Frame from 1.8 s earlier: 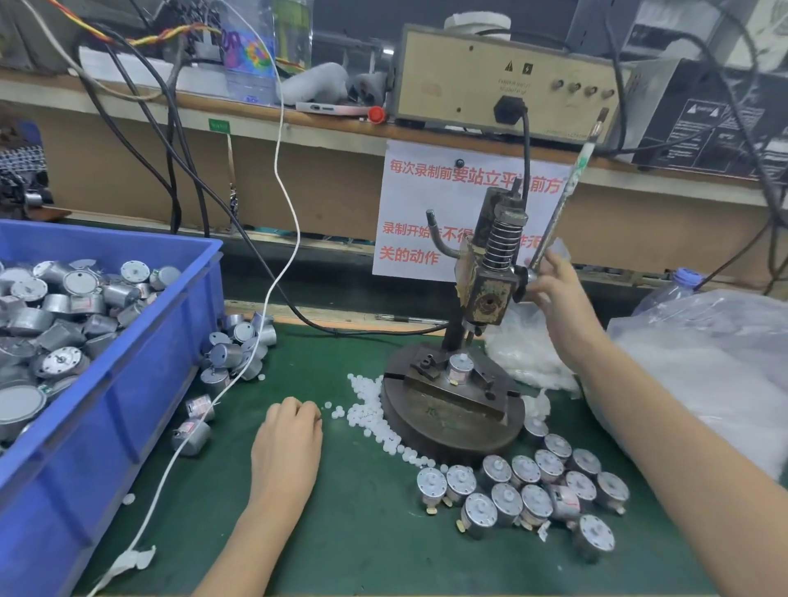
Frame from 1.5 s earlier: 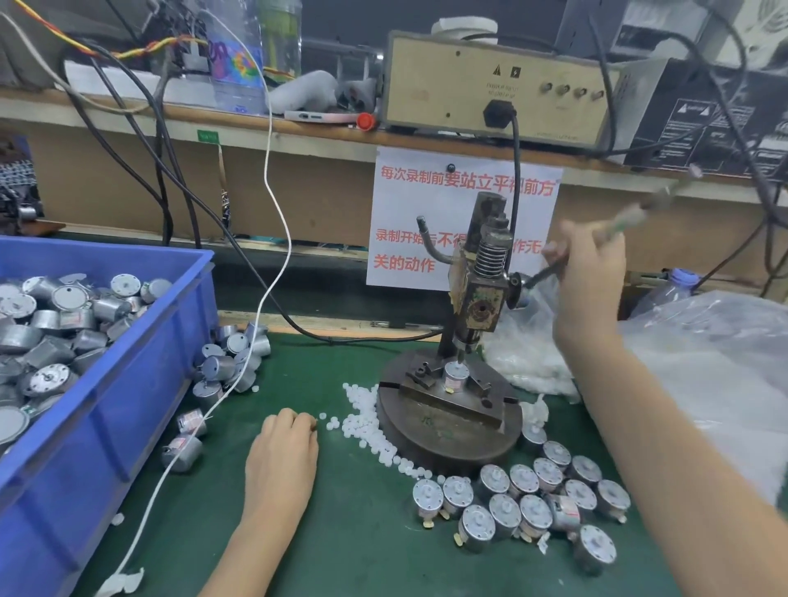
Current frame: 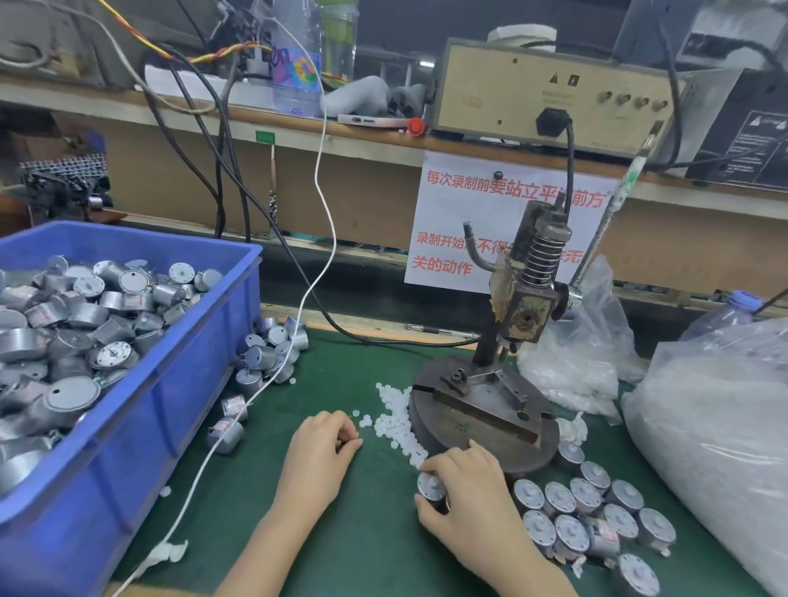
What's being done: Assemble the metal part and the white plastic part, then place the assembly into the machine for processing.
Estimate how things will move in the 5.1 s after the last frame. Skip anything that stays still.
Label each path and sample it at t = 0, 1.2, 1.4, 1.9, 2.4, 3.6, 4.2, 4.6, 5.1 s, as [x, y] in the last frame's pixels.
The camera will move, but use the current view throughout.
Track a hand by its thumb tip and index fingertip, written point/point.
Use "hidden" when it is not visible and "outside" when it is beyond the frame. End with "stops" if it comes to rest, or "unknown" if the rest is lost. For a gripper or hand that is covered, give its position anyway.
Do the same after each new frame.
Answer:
small silver motor: hidden [277, 373] [290, 375] [376, 428] [363, 440] hidden hidden [367, 458] [374, 481]
left hand: [359, 438]/[355, 443] [328, 464]/[338, 443] [330, 462]/[336, 447] [347, 447]/[357, 438] [320, 420]/[333, 415] [321, 426]/[335, 419] [322, 431]/[338, 423] [315, 432]/[332, 423] [315, 434]/[334, 426]
right hand: [407, 517]/[417, 486] [274, 381]/[284, 354] [284, 384]/[296, 366] [364, 422]/[368, 406] [361, 428]/[362, 391] [347, 439]/[349, 396] [341, 442]/[347, 399] [347, 449]/[354, 431] [349, 482]/[363, 459]

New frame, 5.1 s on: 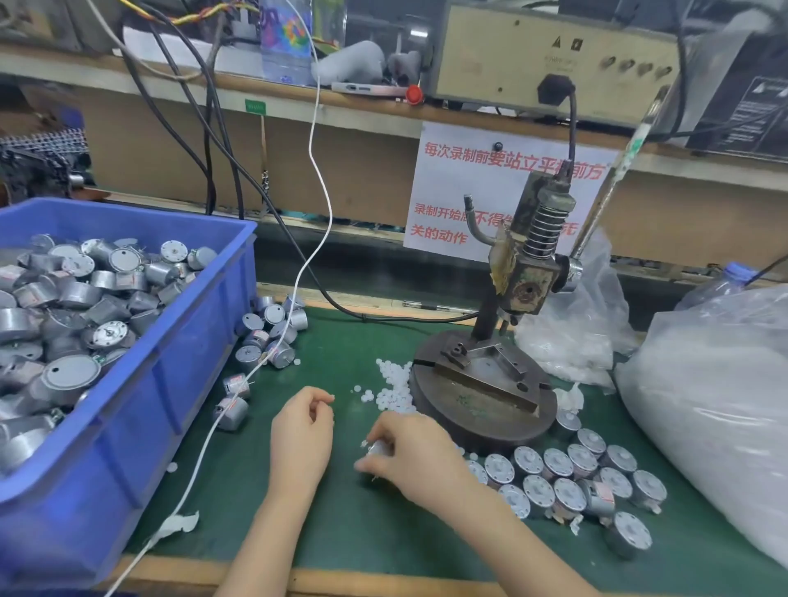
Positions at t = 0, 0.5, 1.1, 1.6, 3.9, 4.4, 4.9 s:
small silver motor: [378, 453] [500, 362] [429, 457] stops
left hand: [318, 409]/[337, 401] [376, 415]/[368, 378] [366, 404]/[359, 372] [351, 401]/[355, 398] [367, 417]/[368, 414] unknown
right hand: [354, 454]/[367, 432] [486, 364]/[496, 343] [501, 347]/[523, 318] [624, 169]/[631, 156] [377, 449]/[378, 408] [270, 373]/[277, 354] [270, 340]/[300, 328]

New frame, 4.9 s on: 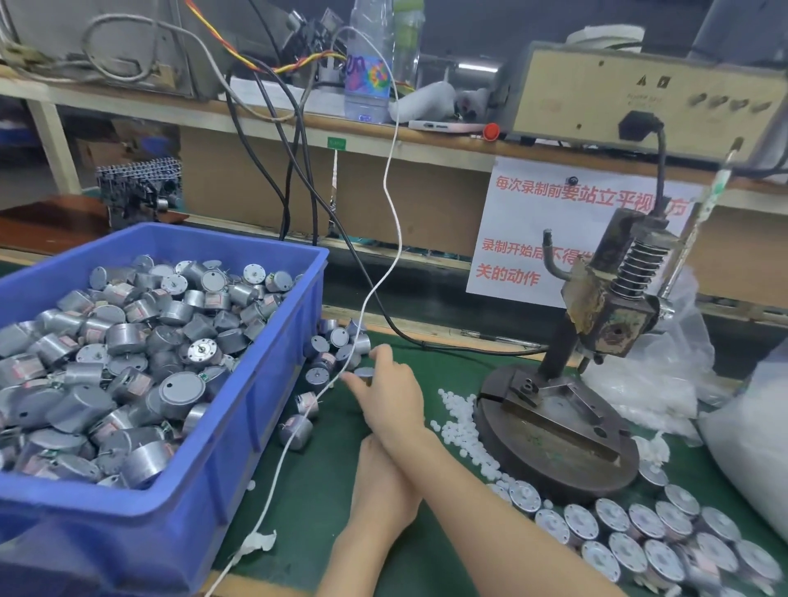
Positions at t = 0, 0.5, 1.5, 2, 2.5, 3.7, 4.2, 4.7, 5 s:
metal press lever: [701, 218] [701, 218] [701, 218] [701, 218] [701, 218] [701, 218] [701, 218] outside outside
small silver motor: [364, 374] [437, 441] [430, 451] [428, 452] [433, 470] [567, 398] stops
left hand: [409, 445]/[420, 454] [426, 452]/[430, 432] [379, 461]/[418, 433] [384, 461]/[414, 432] [401, 453]/[421, 417] [436, 444]/[431, 403] [415, 477]/[420, 443] [415, 445]/[416, 414] [403, 452]/[403, 427]
right hand: [343, 365]/[369, 354] [413, 428]/[432, 413] [423, 440]/[424, 405] [411, 449]/[416, 406] [424, 464]/[431, 445] [556, 401]/[567, 387] [675, 309]/[669, 291] outside/[787, 236] outside

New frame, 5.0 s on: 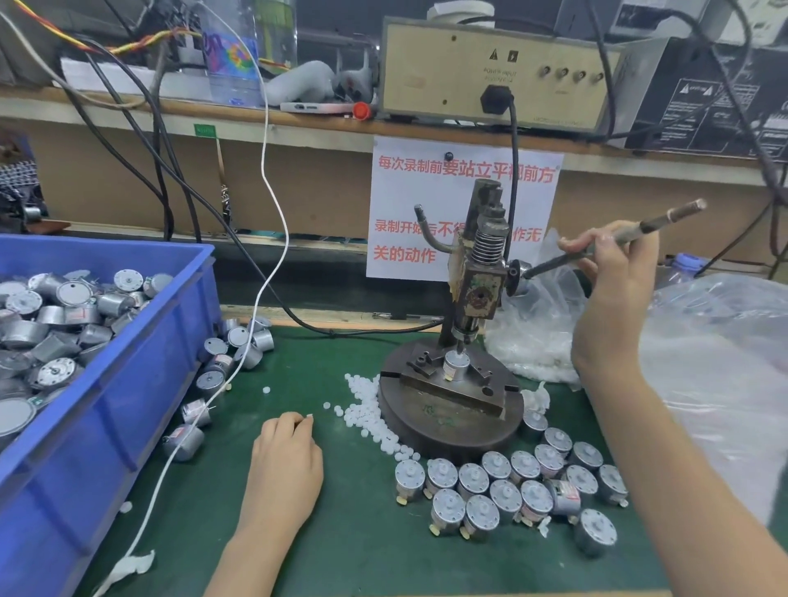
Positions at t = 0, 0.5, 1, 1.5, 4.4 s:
metal press lever: [612, 239] [551, 182] stops
small silver motor: [456, 366] [456, 366] [455, 364] [461, 372] [378, 474]
small silver motor: [183, 442] [183, 442] [183, 442] [183, 442] [343, 382]
left hand: [304, 442]/[306, 418] [291, 432]/[298, 397] [314, 405]/[306, 379] [334, 406]/[339, 399] [311, 447]/[313, 431]
right hand: [597, 236]/[598, 234] [571, 201]/[564, 179] [450, 351]/[460, 338] [445, 371]/[454, 349] [322, 382]/[341, 360]

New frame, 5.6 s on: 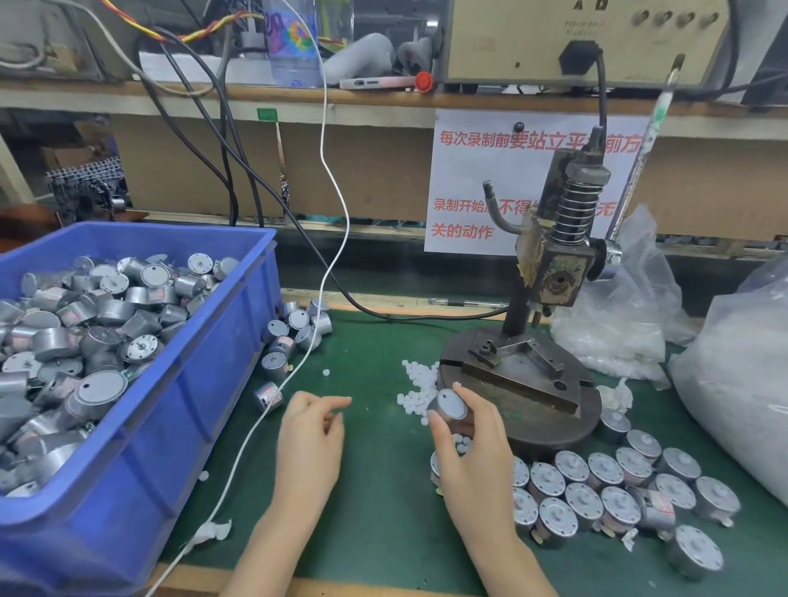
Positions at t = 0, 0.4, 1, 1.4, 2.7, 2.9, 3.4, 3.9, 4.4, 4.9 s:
small silver motor: [448, 406] [453, 410] [453, 413] [381, 423] [363, 432] [360, 434] [361, 430] [361, 426] [367, 434] [388, 396]
left hand: [334, 412]/[350, 397] [422, 411]/[422, 428] [396, 425]/[398, 415] [364, 439]/[362, 447] [342, 421]/[345, 423] [343, 421]/[347, 422] [333, 419]/[336, 421] stops
right hand: [427, 415]/[446, 388] [429, 418]/[454, 391] [433, 420]/[458, 389] [364, 425]/[372, 394] [364, 416]/[365, 382] [360, 418]/[361, 384] [346, 425]/[354, 381] [335, 439]/[341, 390] [347, 418]/[362, 423] [391, 364]/[370, 374]

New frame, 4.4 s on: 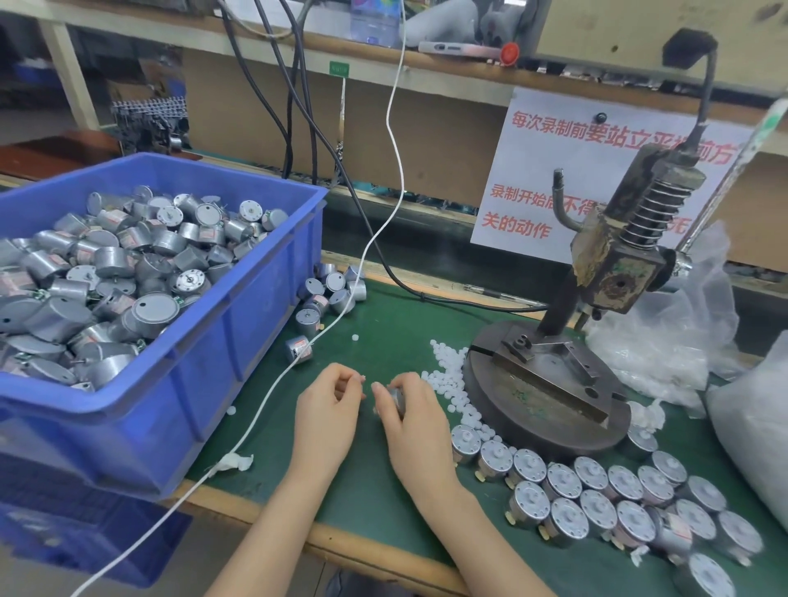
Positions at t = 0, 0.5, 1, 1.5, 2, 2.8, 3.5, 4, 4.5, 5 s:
metal press lever: [736, 170] [736, 170] [736, 170] [736, 170] [736, 170] [736, 170] outside outside stops
small silver motor: [393, 401] [421, 369] [537, 364] [574, 371] [562, 354] [561, 356] [561, 356] [561, 356] [556, 354] [437, 413]
right hand: [373, 383]/[386, 391] [425, 339]/[403, 345] [512, 368]/[510, 349] [552, 376]/[567, 350] [547, 358]/[556, 334] [770, 159]/[756, 151] outside [693, 278]/[692, 262] [550, 351]/[561, 331] [419, 412]/[422, 381]

